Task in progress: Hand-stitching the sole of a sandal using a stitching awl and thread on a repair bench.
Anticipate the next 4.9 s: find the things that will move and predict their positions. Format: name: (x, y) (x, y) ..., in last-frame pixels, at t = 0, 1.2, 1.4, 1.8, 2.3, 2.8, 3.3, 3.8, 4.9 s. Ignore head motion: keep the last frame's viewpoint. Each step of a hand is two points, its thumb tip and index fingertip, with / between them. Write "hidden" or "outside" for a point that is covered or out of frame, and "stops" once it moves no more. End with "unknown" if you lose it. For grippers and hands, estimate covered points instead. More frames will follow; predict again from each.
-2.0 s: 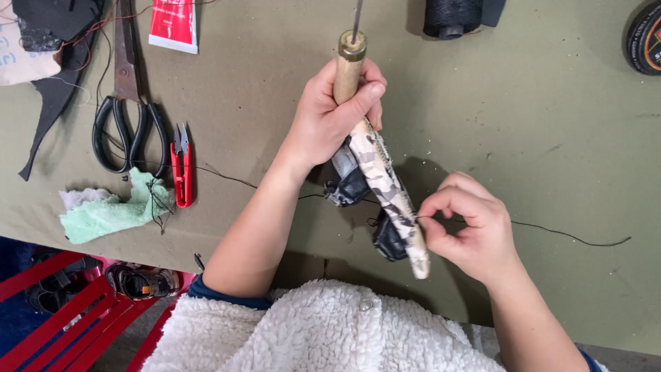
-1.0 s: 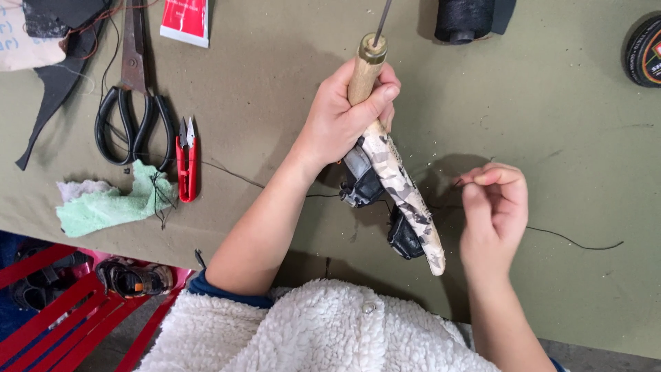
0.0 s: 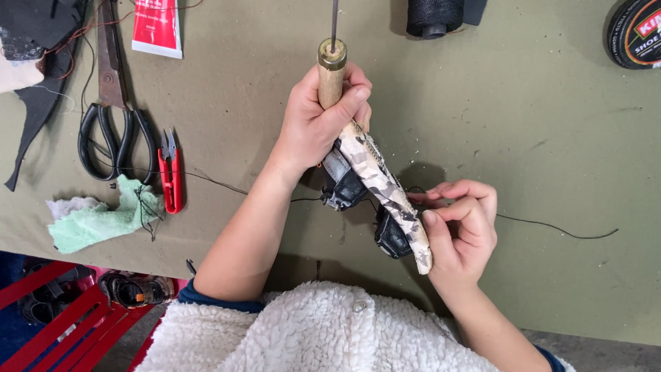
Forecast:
wooden-handled stitching awl: (330, 68) (323, 67) (322, 66) (324, 60) (323, 62) (324, 64) (324, 65) (323, 65) (315, 227)
long black stitching thread: (500, 216) (465, 208) (504, 203) (495, 204) (495, 220) (522, 185) stops
left hand: (365, 91)/(359, 92) (362, 90)/(358, 88) (362, 90)/(358, 88) (365, 87)/(362, 86) (361, 87)/(357, 86) (364, 87)/(361, 86) (362, 88)/(359, 87) (363, 88)/(359, 86) (334, 231)/(323, 207)
right hand: (433, 208)/(431, 219) (476, 217)/(481, 209) (553, 213)/(560, 212) (529, 221)/(530, 188) (578, 245)/(576, 248) unknown

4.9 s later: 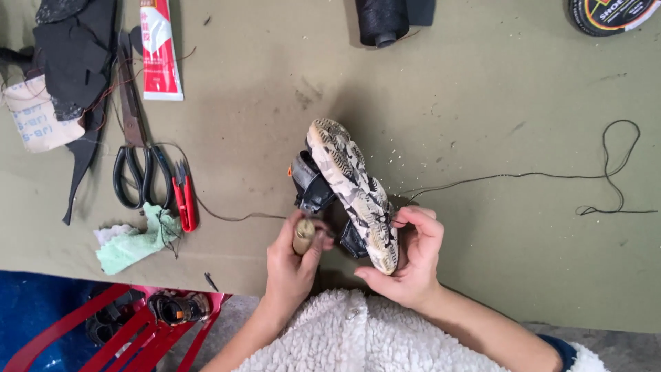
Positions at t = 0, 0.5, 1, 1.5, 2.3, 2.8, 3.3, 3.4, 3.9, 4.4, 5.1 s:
child's black sandal with camouflage sole: (349, 193) (351, 195) (350, 195) (349, 194) (352, 193) (401, 163) (401, 163) (401, 163) (404, 157) (425, 158) (428, 169)
wooden-handled stitching awl: (304, 234) (284, 249) (279, 252) (276, 249) (265, 239) (189, 202) (144, 177) (173, 182) (308, 253) (353, 228) (398, 224)
long black stitching thread: (506, 176) (506, 172) (500, 174) (507, 178) (512, 181) (472, 179) (519, 175) stops
left hand: (321, 235)/(310, 214) (296, 241)/(303, 239) (287, 244)/(296, 240) (282, 246)/(293, 239) (283, 235)/(287, 233) (223, 201)/(214, 225) (170, 173)/(150, 153) (195, 175)/(184, 163) (296, 274)/(285, 246) (343, 253)/(340, 232) (401, 246)/(399, 220)
right hand: (363, 271)/(407, 213) (368, 257)/(407, 211) (368, 257)/(406, 216) (372, 255)/(406, 221) (373, 254)/(408, 240) (506, 193)/(500, 186) outside (510, 211)/(536, 180) (442, 211)/(441, 194) (453, 215)/(452, 210) (455, 220)/(462, 217)

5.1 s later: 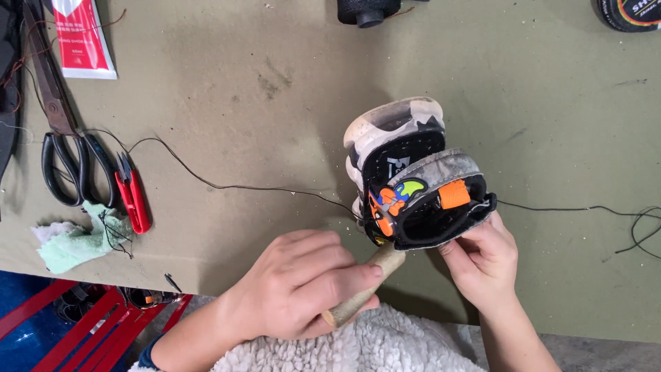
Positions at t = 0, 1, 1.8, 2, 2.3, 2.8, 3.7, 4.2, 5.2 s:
child's black sandal with camouflage sole: (413, 174) (410, 171) (387, 162) (375, 184) stops
wooden-handled stitching awl: (374, 274) (399, 285) (401, 267) (399, 294) (404, 291) (410, 257) (393, 240) (396, 237) (412, 231)
left hand: (376, 299)/(375, 271) (392, 315)/(399, 316) (410, 319)/(403, 288) (415, 324)/(406, 280) (420, 318)/(409, 279) (410, 316)/(404, 298) (388, 290)/(399, 286) (390, 276)/(399, 276) (416, 286)/(411, 270)
right hand: (438, 233)/(446, 232) (437, 232)/(441, 233) (436, 227)/(434, 211) (428, 245)/(454, 217) (423, 246)/(453, 220) (429, 234)/(458, 205) (426, 230)/(456, 208) stops

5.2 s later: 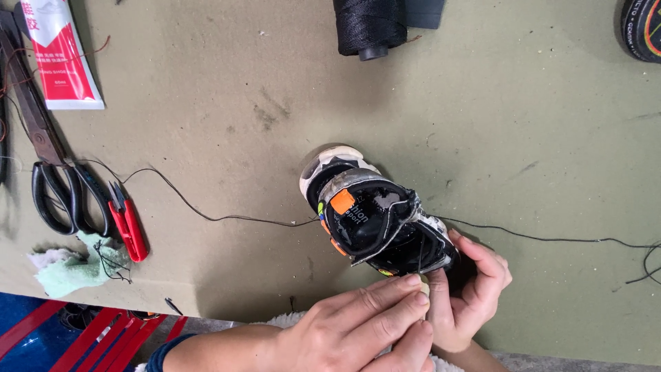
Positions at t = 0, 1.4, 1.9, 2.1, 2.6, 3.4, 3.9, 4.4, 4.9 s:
child's black sandal with camouflage sole: (377, 215) (373, 214) (389, 211) (385, 214) (378, 220) (315, 318) (313, 295) stops
wooden-handled stitching awl: (422, 286) (426, 333) (411, 339) outside outside (266, 328) (258, 299) (257, 304) (258, 306)
left hand: (427, 351)/(421, 330) (423, 343)/(435, 307) outside/(418, 324) outside/(427, 366) outside (258, 346)/(241, 331) (245, 318)/(252, 285) (233, 319)/(252, 290) (246, 323)/(249, 296)
right hand: (435, 262)/(464, 245) (445, 266)/(460, 249) (447, 271)/(478, 249) (437, 268)/(471, 253) (436, 283)/(470, 272) outside outside outside outside/(329, 362)

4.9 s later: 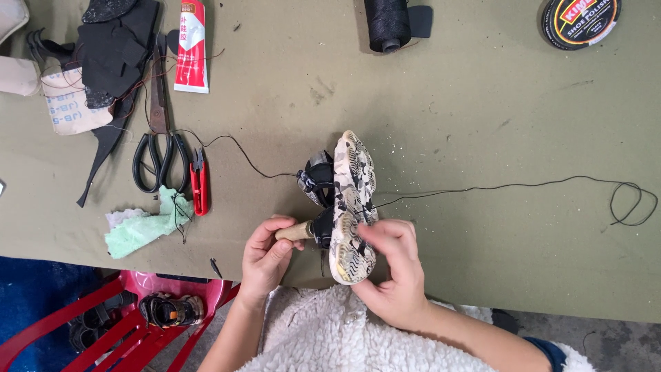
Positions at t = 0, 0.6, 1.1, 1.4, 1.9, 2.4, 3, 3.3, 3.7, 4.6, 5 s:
child's black sandal with camouflage sole: (348, 206) (349, 206) (387, 197) (421, 196) (403, 189) (374, 176) (367, 170) stops
wooden-handled stitching awl: (297, 231) (297, 233) (374, 224) (436, 224) (433, 214) (424, 201) (420, 198) (416, 200) (411, 202) (408, 203) (378, 245)
left hand: (287, 243)/(291, 223) (286, 243)/(290, 224) (379, 253)/(376, 218) (435, 234)/(443, 207) (424, 211)/(441, 213) (411, 203)/(433, 201) (404, 200)/(429, 197) (394, 204)/(427, 199) (398, 214)/(415, 213) (402, 227)/(409, 218) (377, 251)/(370, 262)
right hand: (349, 262)/(361, 228) (349, 263)/(363, 231) (413, 241)/(458, 204) (431, 235)/(465, 174) (430, 197)/(437, 153) (415, 190)/(441, 147) (391, 171)/(440, 138) (375, 178)/(442, 138) (376, 175)/(444, 137) (377, 175)/(444, 139) (381, 175)/(439, 138)

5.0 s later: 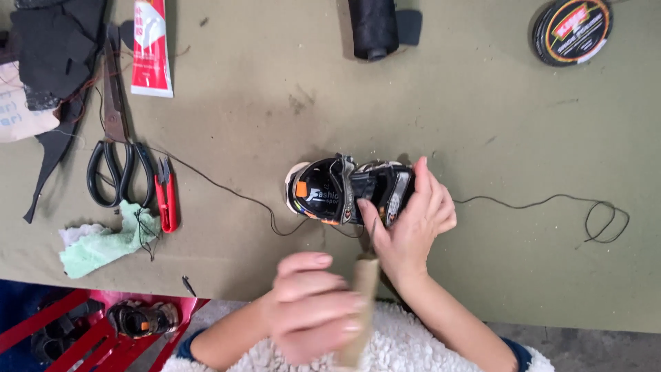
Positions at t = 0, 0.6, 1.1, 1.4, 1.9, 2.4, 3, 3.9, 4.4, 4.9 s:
child's black sandal with camouflage sole: (351, 190) (379, 201) (372, 199) (332, 177) (358, 184) (355, 181) (353, 183) (374, 189) (375, 209) (376, 210)
wooden-handled stitching awl: (362, 295) (342, 176) (358, 149) (436, 178) (240, 305) (349, 251) (352, 254) (235, 183) (339, 148) (343, 149)
long black stitching thread: (514, 207) (514, 207) (514, 207) (514, 207) (514, 207) (484, 169) (477, 167) (402, 171) stops
left hand: (360, 300)/(353, 318) (354, 189)/(341, 161) (361, 165)/(360, 139) (404, 190)/(413, 188) (262, 311)/(272, 298) (358, 241)/(347, 234) (365, 242)/(343, 246) (260, 206)/(249, 167) (344, 166)/(350, 149) (349, 164)/(352, 150)
right hand: (363, 198)/(423, 160) (377, 231)/(392, 172) (383, 231)/(418, 156) (392, 223)/(430, 180) (378, 227)/(436, 155) (376, 227)/(443, 147) (369, 222)/(400, 167) (366, 224)/(397, 166) (374, 224)/(410, 168) (376, 225)/(412, 166)

